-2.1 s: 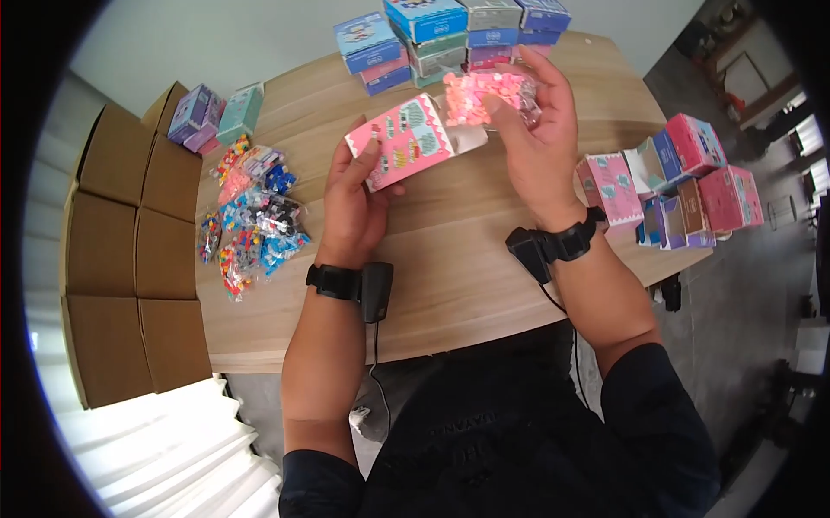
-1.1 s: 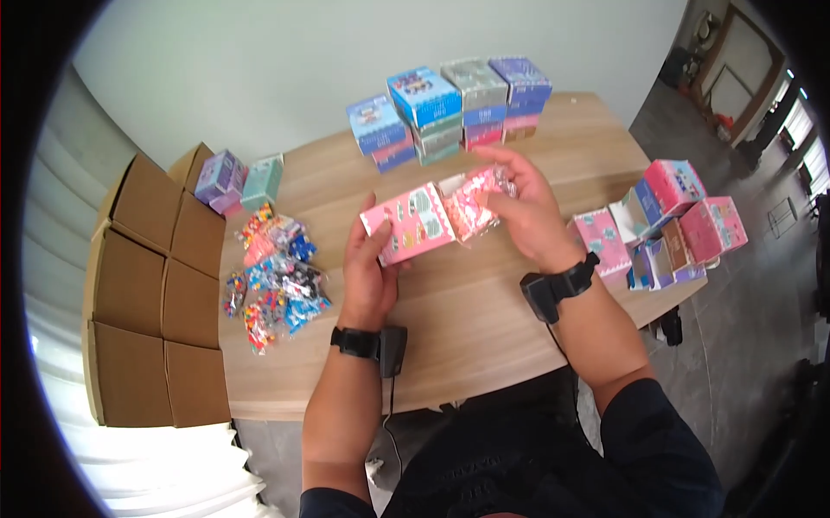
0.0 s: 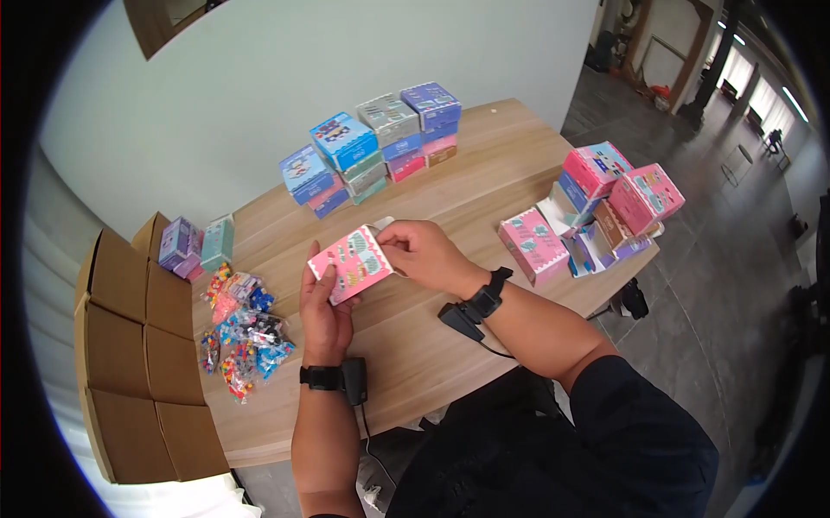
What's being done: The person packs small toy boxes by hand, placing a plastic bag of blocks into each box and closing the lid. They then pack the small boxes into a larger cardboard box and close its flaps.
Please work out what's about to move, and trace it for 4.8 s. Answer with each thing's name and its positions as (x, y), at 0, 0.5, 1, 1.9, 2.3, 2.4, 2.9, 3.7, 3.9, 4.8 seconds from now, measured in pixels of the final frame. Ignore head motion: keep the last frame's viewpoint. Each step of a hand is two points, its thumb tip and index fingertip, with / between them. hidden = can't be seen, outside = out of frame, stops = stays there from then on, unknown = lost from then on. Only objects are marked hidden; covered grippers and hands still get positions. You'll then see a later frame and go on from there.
pink toy box with small figure pictures: (350, 264) (348, 257) (346, 256) (343, 254) (344, 255) (344, 254) (344, 254) (352, 255) (362, 245) (367, 248)
left hand: (326, 267)/(319, 243) (323, 263)/(333, 251) (321, 263)/(334, 252) (319, 262)/(333, 252) (319, 262)/(333, 253) (320, 262)/(334, 254) (323, 263)/(332, 249) (329, 264)/(335, 252) (324, 264)/(330, 252) (312, 270)/(322, 284)
right hand: (378, 249)/(376, 244) (381, 231)/(381, 211) (384, 227)/(380, 218) (379, 242)/(372, 208) (383, 241)/(379, 224) (382, 243)/(378, 226) (378, 244)/(372, 226) (378, 246)/(385, 234) (385, 234)/(392, 225) (388, 230)/(395, 224)

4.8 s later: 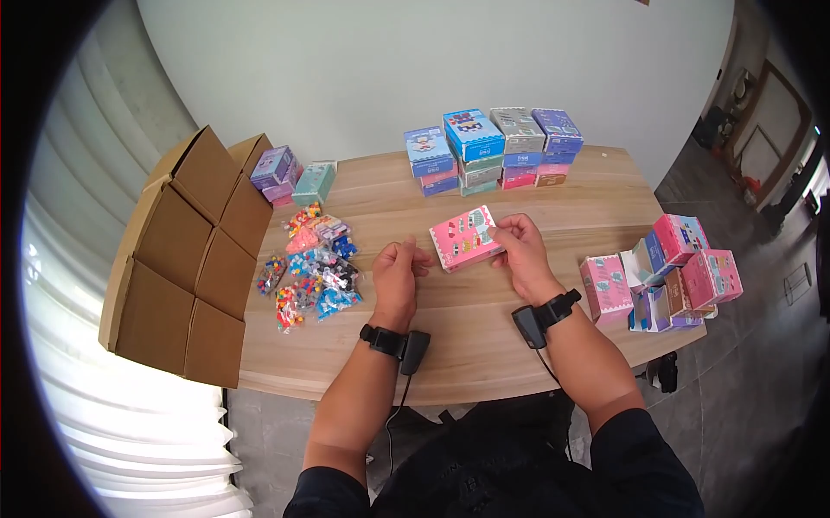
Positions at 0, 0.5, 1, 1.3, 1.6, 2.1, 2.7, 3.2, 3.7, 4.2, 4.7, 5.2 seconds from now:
pink toy box with small figure pictures: (466, 237) (467, 233) (457, 237) (455, 243) (440, 212) (425, 142) stops
light pink toy box with teal pictures: (606, 286) (606, 286) (606, 286) (606, 286) (606, 286) (606, 286) (606, 286) (606, 286) (605, 276) (480, 271) (459, 251) (460, 249)
left hand: (410, 237)/(415, 253) (416, 240)/(413, 233) (436, 242)/(425, 228) (424, 240)/(427, 228) (382, 229)/(405, 225) (387, 228)/(410, 227) (393, 227)/(416, 225) (404, 233)/(420, 231) (412, 239)/(424, 234) (433, 243)/(450, 233) (435, 248)/(430, 221) (436, 248)/(428, 222)
right hand: (492, 228)/(498, 225) (493, 226)/(500, 223) (487, 231)/(491, 226) (480, 237)/(480, 222) (467, 217)/(458, 209) (427, 153)/(425, 155) (437, 171)/(433, 176) (577, 285)/(591, 257) (589, 310)/(595, 280) (495, 299)/(485, 268) (478, 249)/(486, 221) (484, 244)/(491, 225)

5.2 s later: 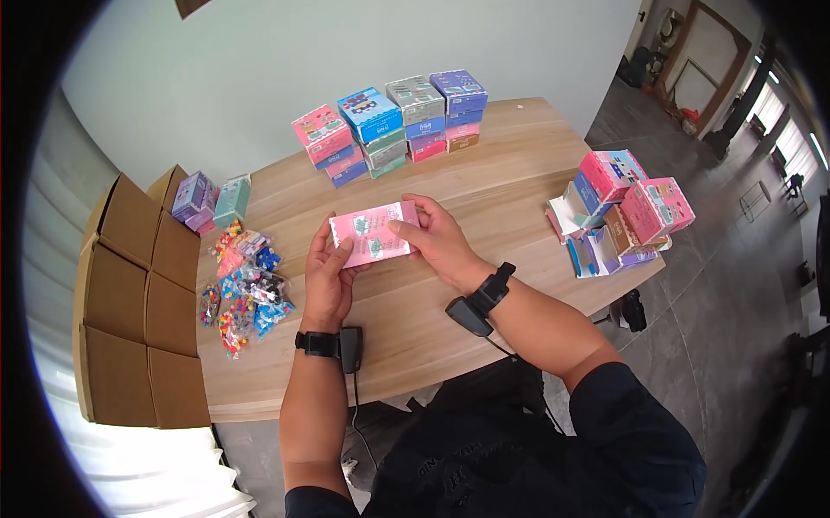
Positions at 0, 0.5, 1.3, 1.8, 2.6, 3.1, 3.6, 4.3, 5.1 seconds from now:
light pink toy box with teal pictures: (372, 234) (372, 235) (367, 231) (368, 230) (380, 225) (382, 226) (382, 226) (389, 226) (370, 222)
left hand: (346, 239)/(336, 214) (349, 238)/(347, 216) (350, 237)/(344, 225) (351, 234)/(346, 225) (361, 229)/(351, 212) (361, 233)/(350, 214) (355, 234)/(354, 220) (360, 237)/(356, 219) (353, 235)/(347, 216)
right hand: (393, 223)/(402, 201) (394, 223)/(401, 201) (386, 220)/(391, 206) (386, 222)/(394, 206) (403, 213)/(417, 188) (407, 209)/(412, 197) (412, 205)/(420, 199) (424, 197)/(430, 188) (410, 208)/(413, 185)

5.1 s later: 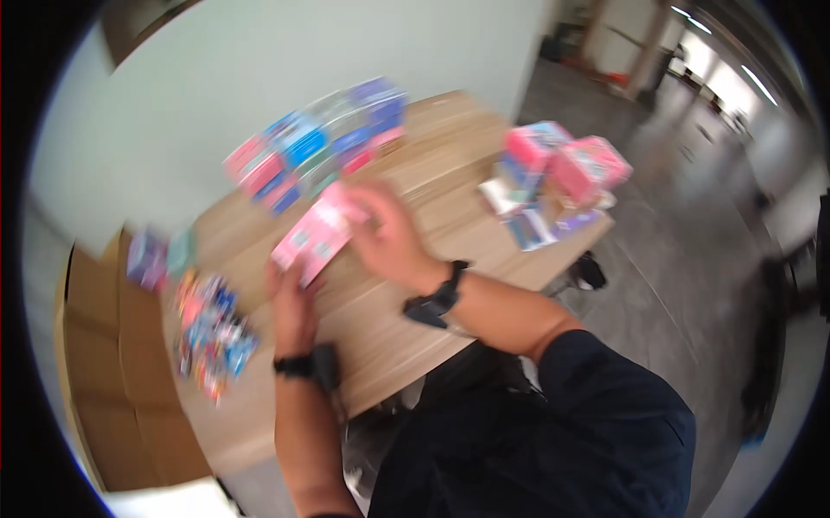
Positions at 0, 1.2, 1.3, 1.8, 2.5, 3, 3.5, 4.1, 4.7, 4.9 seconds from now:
light pink toy box with teal pictures: (311, 241) (322, 221) (293, 244) (310, 238) (288, 251) (314, 258) (319, 244) (316, 249) (322, 247) (318, 243)
bag of black and white blocks: (230, 328) (218, 234) (292, 169) (354, 233) (340, 217) (345, 217) (364, 199) (362, 200) hidden hidden
left hand: (298, 258)/(289, 241) (286, 258)/(285, 242) (279, 255)/(279, 241) (288, 257)/(285, 240) (274, 261)/(261, 243) (301, 263)/(284, 236) stops
right hand: (346, 219)/(344, 197) (236, 257)/(226, 231) (297, 196)/(284, 182) (348, 245)/(349, 234) (355, 226)/(352, 223) (356, 207)/(350, 212) (355, 204)/(351, 205) (355, 208)/(348, 211) (347, 230)/(345, 218) (357, 210)/(348, 204)

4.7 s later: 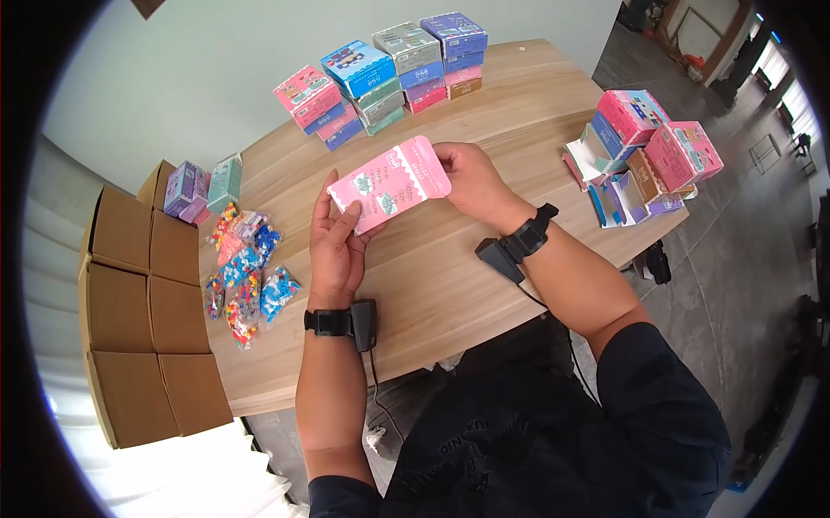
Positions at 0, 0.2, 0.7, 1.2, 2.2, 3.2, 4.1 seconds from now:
light pink toy box with teal pictures: (381, 190) (377, 186) (375, 190) (364, 183) (375, 176) (444, 16) (451, 22)
left hand: (354, 202)/(339, 173) (349, 203)/(334, 174) (352, 203)/(336, 171) (343, 204)/(334, 174) (324, 197)/(342, 180) (331, 196)/(344, 185) (208, 263)/(205, 238)
right hand: (413, 174)/(412, 160) (427, 152)/(416, 145) (414, 154)/(401, 161) (415, 160)/(409, 161) (418, 159)/(424, 156) (470, 29)/(469, 34) (683, 143)/(712, 103)

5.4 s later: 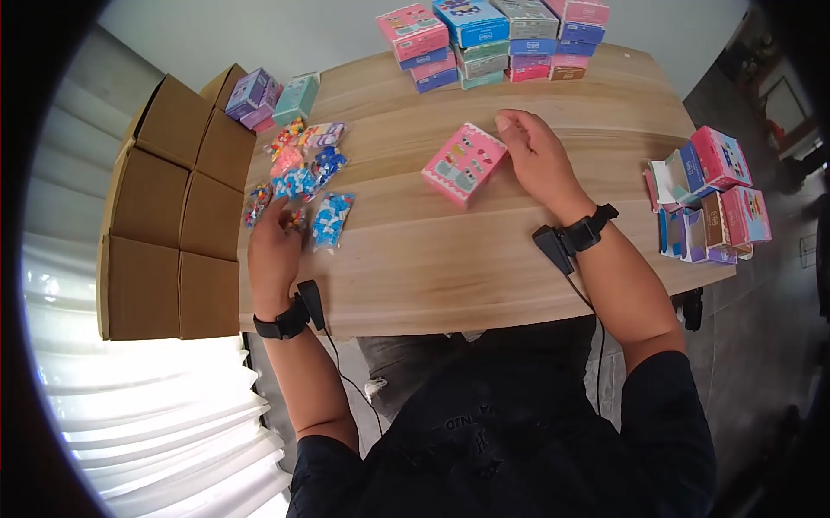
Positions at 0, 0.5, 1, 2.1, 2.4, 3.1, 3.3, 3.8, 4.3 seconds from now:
pink toy box with cartoon duck picture: (464, 163) (460, 172) (471, 167) (447, 152) (444, 150) (447, 152) (448, 154) (444, 153) (438, 150)
bag of blue, red and grey blocks: (293, 218) (370, 169) (526, 123) (513, 117) (533, 108) (526, 108) (509, 113) (508, 118) (519, 127)
left hand: (290, 227)/(285, 195) (344, 160)/(336, 123) (466, 193)/(459, 141) (403, 125)/(439, 134) (400, 122)/(434, 128) (400, 122)/(436, 129) (404, 122)/(440, 130) (398, 125)/(431, 129) (389, 124)/(422, 125)
right hand: (501, 126)/(502, 116) (495, 135)/(494, 106) (531, 108)/(534, 96) (516, 117)/(518, 90) (539, 103)/(543, 82) (532, 106)/(534, 80) (516, 117)/(520, 87) (513, 123)/(514, 96) (517, 128)/(516, 91)

